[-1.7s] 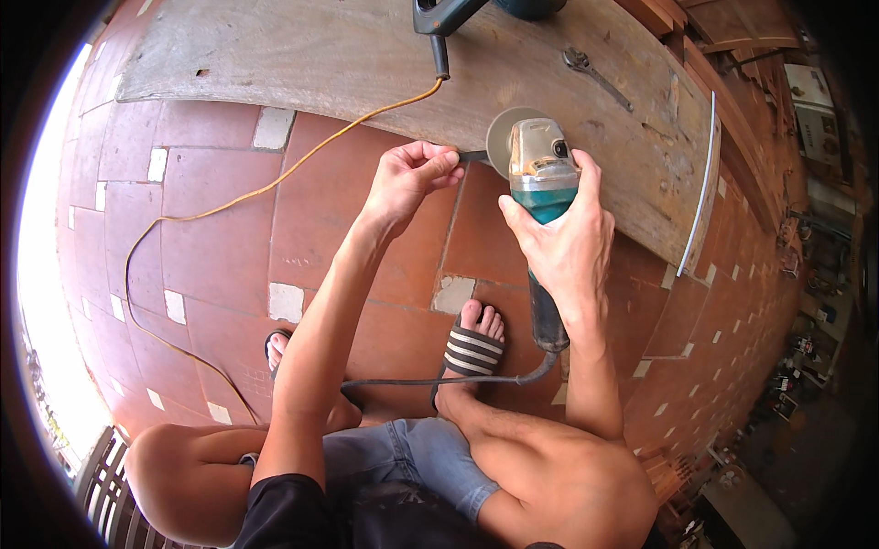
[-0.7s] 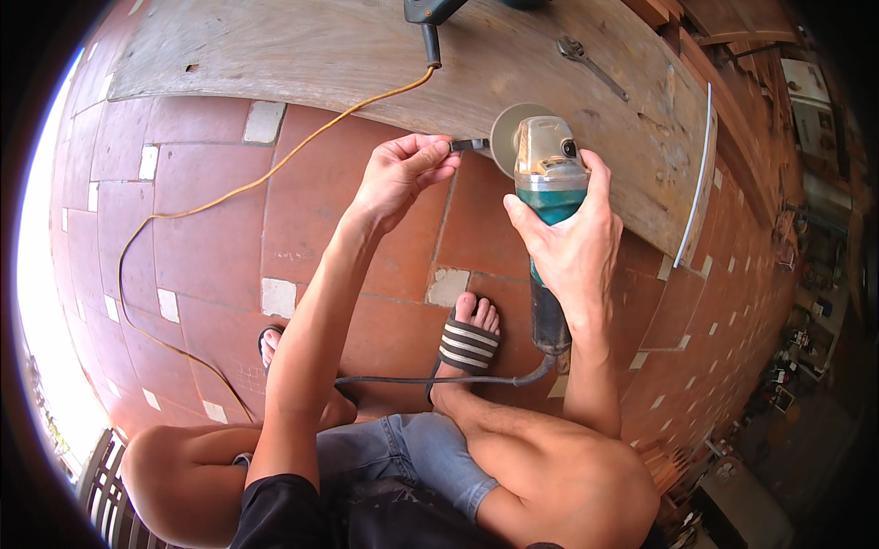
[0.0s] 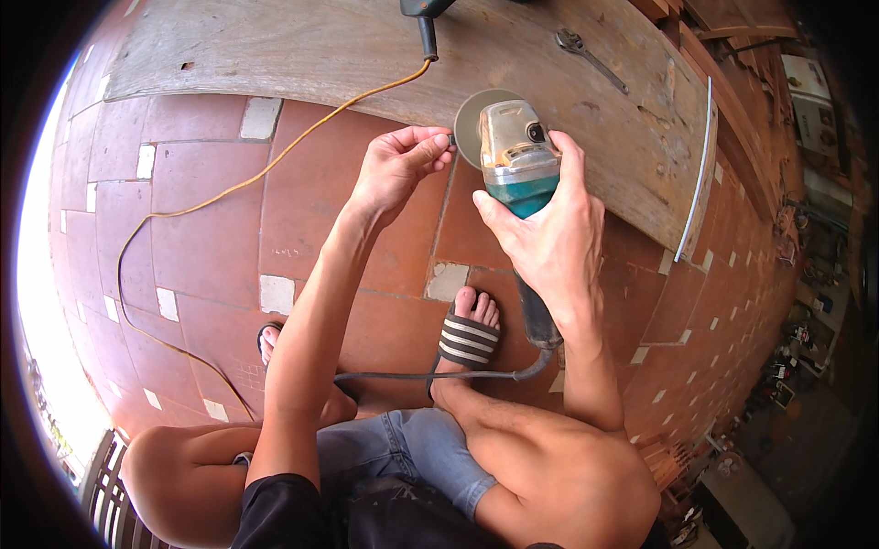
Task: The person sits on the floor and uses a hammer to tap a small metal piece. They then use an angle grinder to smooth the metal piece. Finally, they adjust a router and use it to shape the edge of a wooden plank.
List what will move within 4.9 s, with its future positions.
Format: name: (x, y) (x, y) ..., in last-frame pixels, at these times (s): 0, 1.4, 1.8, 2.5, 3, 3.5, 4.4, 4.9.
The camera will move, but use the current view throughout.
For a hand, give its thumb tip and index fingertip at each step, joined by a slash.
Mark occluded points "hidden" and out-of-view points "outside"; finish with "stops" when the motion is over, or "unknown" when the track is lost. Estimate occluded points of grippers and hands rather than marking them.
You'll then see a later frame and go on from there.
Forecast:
teal angle grinder: (523, 196) (531, 202) (531, 201) (529, 202) (554, 207) (530, 199) (545, 196) (548, 195)
right hand: (486, 193)/(554, 133) (490, 198)/(555, 142) (487, 197)/(557, 137) (489, 197)/(557, 139) (519, 196)/(581, 148) (491, 193)/(556, 135) (510, 190)/(570, 141) (506, 187)/(571, 142)

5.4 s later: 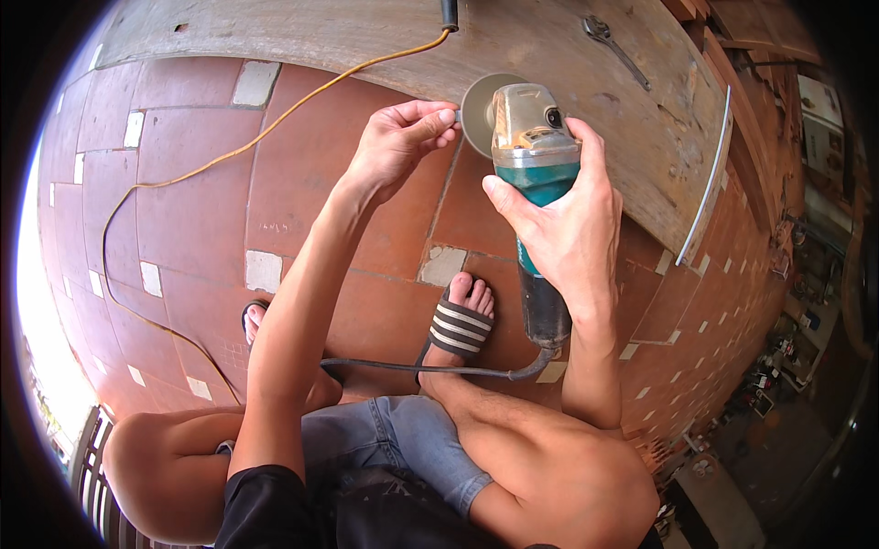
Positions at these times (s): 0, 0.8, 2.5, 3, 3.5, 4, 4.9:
teal angle grinder: (538, 187) (549, 186) (559, 185) (615, 201) (632, 207) (622, 213) (609, 218)
left hand: (446, 112)/(454, 110) (444, 113)/(453, 111) (446, 116)/(454, 116) (441, 111)/(449, 111) (447, 103)/(445, 104) (444, 82)/(423, 110) (444, 109)/(426, 120)
right hand: (495, 178)/(571, 121) (507, 177)/(579, 125) (523, 180)/(587, 123) (653, 170)/(612, 150) (671, 201)/(619, 162) (657, 213)/(621, 181) (642, 216)/(603, 190)

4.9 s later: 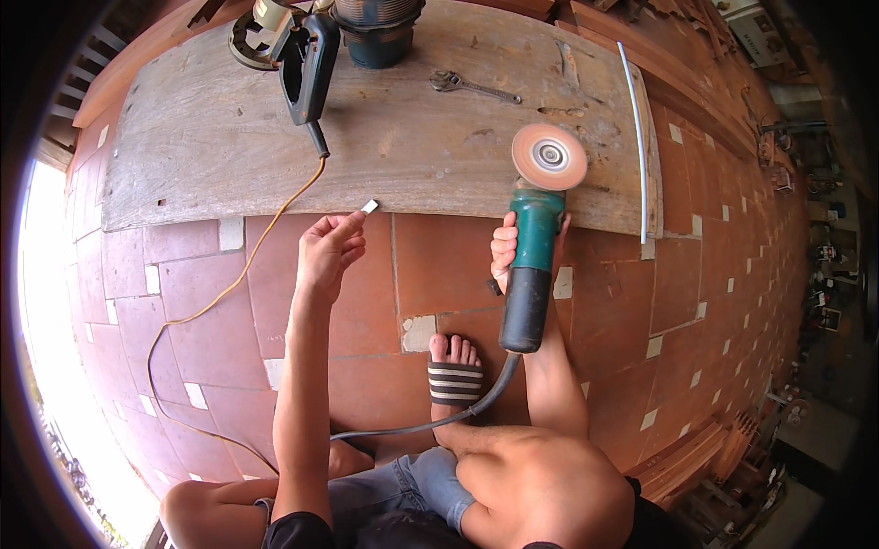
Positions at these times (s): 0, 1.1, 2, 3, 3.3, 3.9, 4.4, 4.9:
teal angle grinder: (536, 236) (537, 237) (552, 252) (553, 269) (551, 275) (544, 276) (555, 264) (502, 236)
small flat metal piece: (367, 209) (370, 204) (388, 182) (417, 232) (412, 242) (381, 252) (375, 191) (387, 198)
left hand: (357, 212)/(351, 224) (360, 209)/(358, 219) (385, 195)/(372, 191) (417, 275)/(395, 175) (412, 284)/(408, 195) (365, 221)/(373, 206) (361, 194)/(358, 181) (375, 213)/(371, 200)
right hand: (573, 217)/(512, 215) (572, 217)/(513, 216) (616, 233)/(534, 218) (612, 255)/(533, 240) (606, 255)/(528, 240) (603, 256)/(529, 238) (560, 255)/(547, 220) (462, 230)/(515, 171)

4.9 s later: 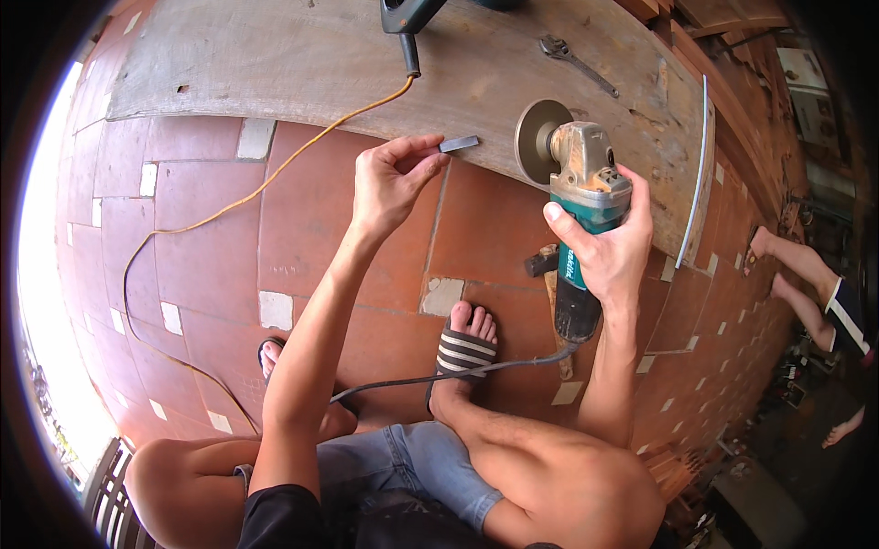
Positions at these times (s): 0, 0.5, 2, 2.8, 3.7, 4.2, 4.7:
teal angle grinder: (585, 225) (557, 199) (548, 195) (544, 194) (533, 198) (594, 225) (101, 293)
small flat metal piece: (457, 144) (462, 148) (469, 146) (467, 144) (462, 144) (461, 162) (461, 162)
left hand: (440, 157)/(437, 141) (440, 160)/(436, 146) (441, 158)/(440, 144) (442, 157)/(441, 143) (441, 156)/(440, 143) (438, 174)/(420, 167) (146, 360)/(149, 313)
right hand: (550, 206)/(613, 165) (521, 188)/(578, 138) (510, 184)/(567, 132) (505, 186)/(562, 130) (493, 193)/(549, 131) (570, 200)/(612, 145) (271, 225)/(271, 83)

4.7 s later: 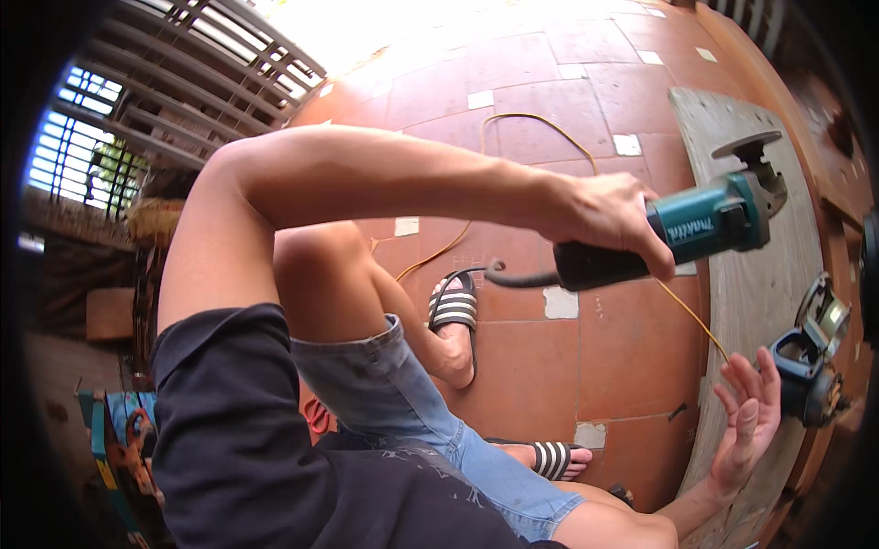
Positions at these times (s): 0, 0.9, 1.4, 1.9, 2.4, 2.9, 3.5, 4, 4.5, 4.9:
teal angle grinder: (680, 228) (285, 222) hidden hidden hidden hidden hidden hidden hidden hidden
small flat metal piece: (677, 410) (677, 410) (677, 410) (677, 410) (665, 423) (648, 439) (755, 483) (804, 469) (814, 441) (826, 420)
router base with black handle: (810, 336) (810, 336) (810, 336) (810, 336) (810, 336) (813, 325) (831, 310) (860, 326) (858, 345) (854, 356)
left hand: (654, 284)/(644, 255) (307, 233)/(296, 242) (324, 184)/(329, 193) (376, 85)/(376, 79) (759, 301)/(741, 286) (774, 323)/(767, 334) (801, 315)/(790, 311) (835, 274)/(831, 265) (848, 271)/(853, 261) (856, 269)/(862, 270)
right hand: (750, 403)/(765, 347) (661, 412)/(661, 411) (637, 468)/(633, 470) (657, 429)/(676, 425) (655, 400)/(662, 396) (658, 444)/(661, 441) (767, 489)/(764, 495) (809, 477)/(800, 478) (817, 454)/(808, 451) (827, 435)/(823, 427)

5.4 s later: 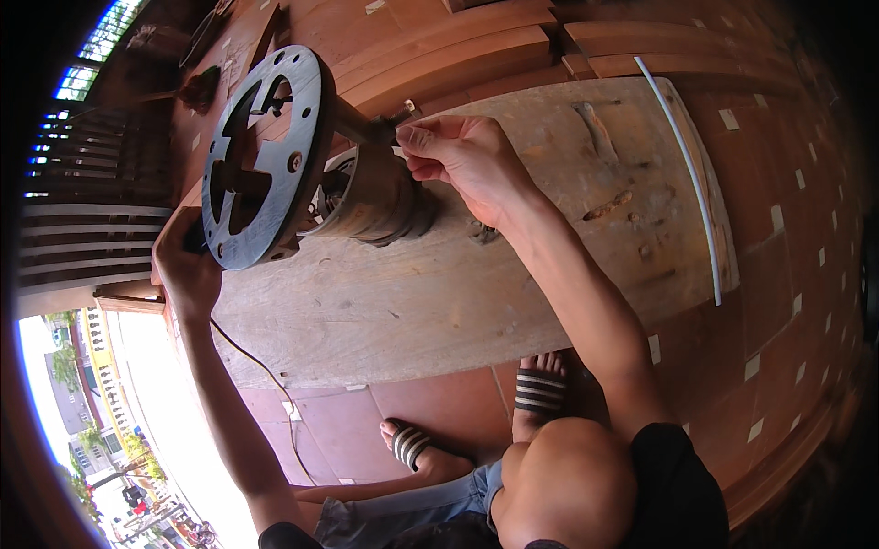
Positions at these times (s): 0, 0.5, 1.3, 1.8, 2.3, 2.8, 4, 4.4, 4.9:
router base with black handle: (288, 165) (281, 165) (298, 160) (311, 172) (280, 205) (272, 195) (275, 184) (297, 175) (314, 171)
left hand: (219, 231)/(212, 215) (217, 228)/(208, 210) (217, 220)/(209, 208) (227, 225)/(220, 209) (251, 234)/(232, 253) (249, 237)/(232, 261) (231, 238)/(219, 224) (234, 204)/(229, 189) (238, 201)/(229, 182)
right hand: (402, 130)/(399, 140) (393, 127)/(377, 129) (398, 139)/(394, 114) (374, 148)/(416, 108) (397, 162)/(418, 124) (394, 144)/(397, 130) (397, 178)/(395, 141) (426, 142)/(407, 133) (421, 145)/(407, 140)

